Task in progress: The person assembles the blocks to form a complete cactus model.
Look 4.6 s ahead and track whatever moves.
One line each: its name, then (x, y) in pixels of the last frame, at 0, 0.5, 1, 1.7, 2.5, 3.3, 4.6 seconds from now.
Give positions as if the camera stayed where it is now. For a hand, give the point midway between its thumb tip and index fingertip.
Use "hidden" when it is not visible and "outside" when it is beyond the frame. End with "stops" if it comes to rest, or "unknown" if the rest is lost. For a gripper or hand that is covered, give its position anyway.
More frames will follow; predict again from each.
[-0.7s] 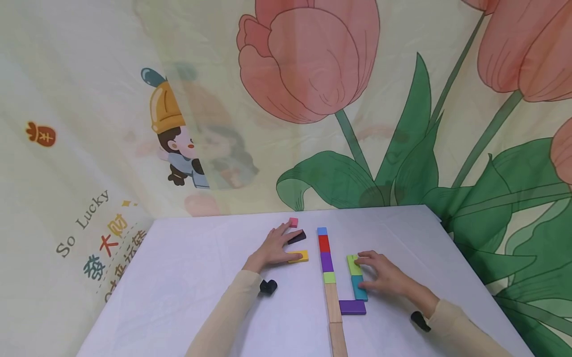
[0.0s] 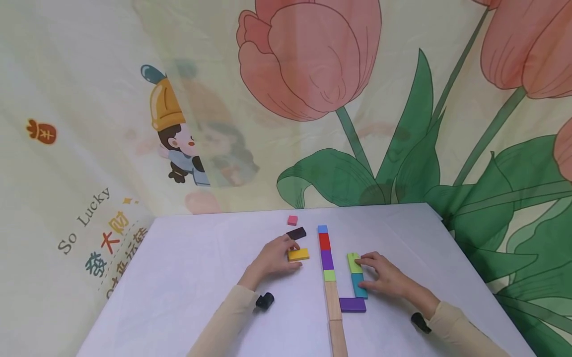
yellow rectangular block: (299, 255) (305, 261) (310, 274) (313, 280) stops
dark brown rectangular block: (296, 234) (296, 234) (296, 234) (296, 234) (296, 234) (299, 235) (302, 262)
left hand: (298, 257) (300, 264) (307, 278) (309, 283) (299, 249) (300, 234) (300, 257)

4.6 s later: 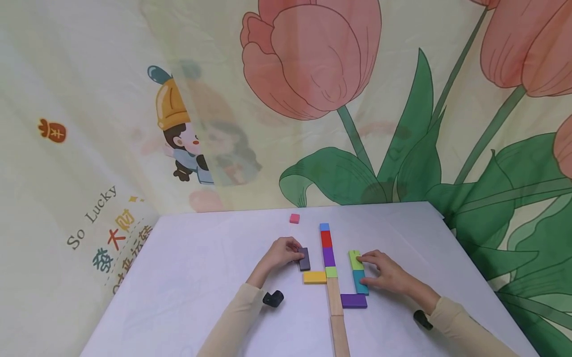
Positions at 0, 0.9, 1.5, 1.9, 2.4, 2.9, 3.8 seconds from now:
small pink square block: (295, 218) (295, 218) (295, 218) (297, 219) (299, 231) (303, 243) (304, 247)
left hand: (302, 254) (303, 257) (291, 221) (292, 217) (295, 228) (300, 242) (301, 246)

